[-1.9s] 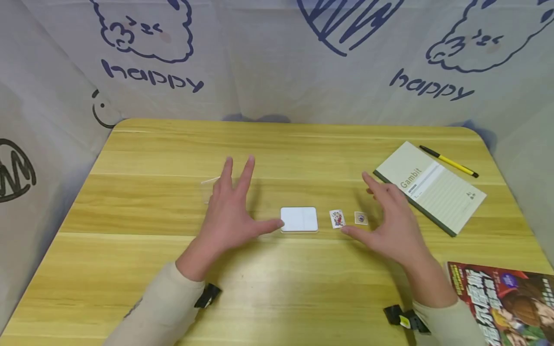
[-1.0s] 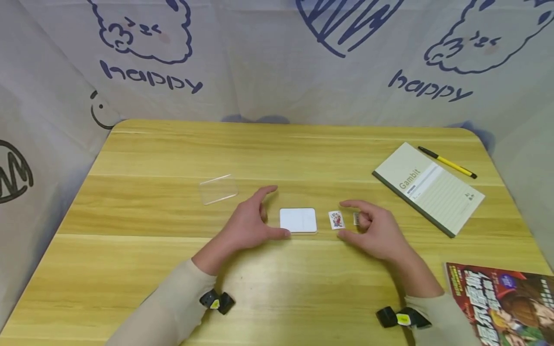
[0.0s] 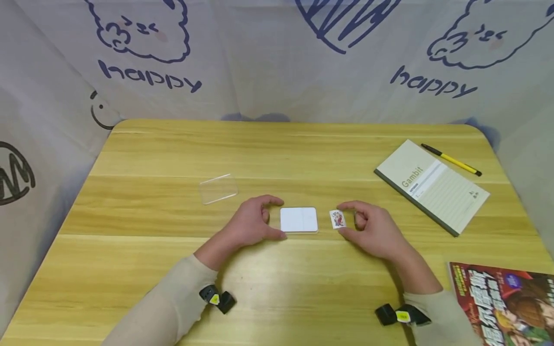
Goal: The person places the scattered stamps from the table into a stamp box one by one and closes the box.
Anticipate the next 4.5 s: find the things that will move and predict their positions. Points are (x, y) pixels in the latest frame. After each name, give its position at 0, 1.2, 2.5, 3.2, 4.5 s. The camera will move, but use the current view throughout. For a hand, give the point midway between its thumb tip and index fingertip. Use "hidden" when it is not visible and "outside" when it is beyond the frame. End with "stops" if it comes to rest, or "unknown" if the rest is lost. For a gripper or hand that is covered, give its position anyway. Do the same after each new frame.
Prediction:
white stamp with red picture: (338, 219) (330, 216) (294, 219) stops
right hand: (333, 217) (326, 216) (292, 218) (291, 218) (318, 215)

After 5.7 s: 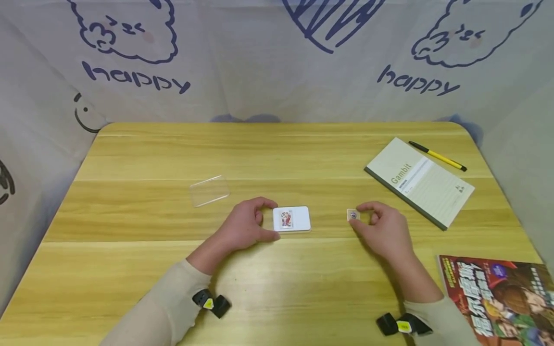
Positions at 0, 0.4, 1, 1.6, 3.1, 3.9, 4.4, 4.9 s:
small tan stamp: (353, 215) (353, 216) (352, 216) (348, 218) (306, 215) (303, 217) stops
right hand: (348, 212) (348, 213) (348, 213) (344, 216) (304, 215) (300, 214) stops

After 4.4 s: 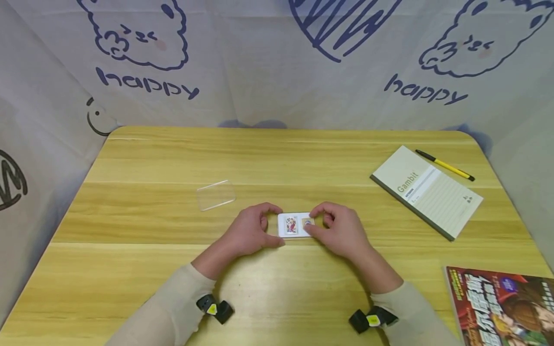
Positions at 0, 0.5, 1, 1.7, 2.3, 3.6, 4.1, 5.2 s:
clear plastic box lid: (216, 195) (216, 195) (216, 195) (216, 195) (213, 196) (248, 196) (285, 210) (295, 224)
left hand: (282, 226) (282, 226) (281, 226) (246, 212) (206, 199) (235, 199) (269, 212) (281, 221)

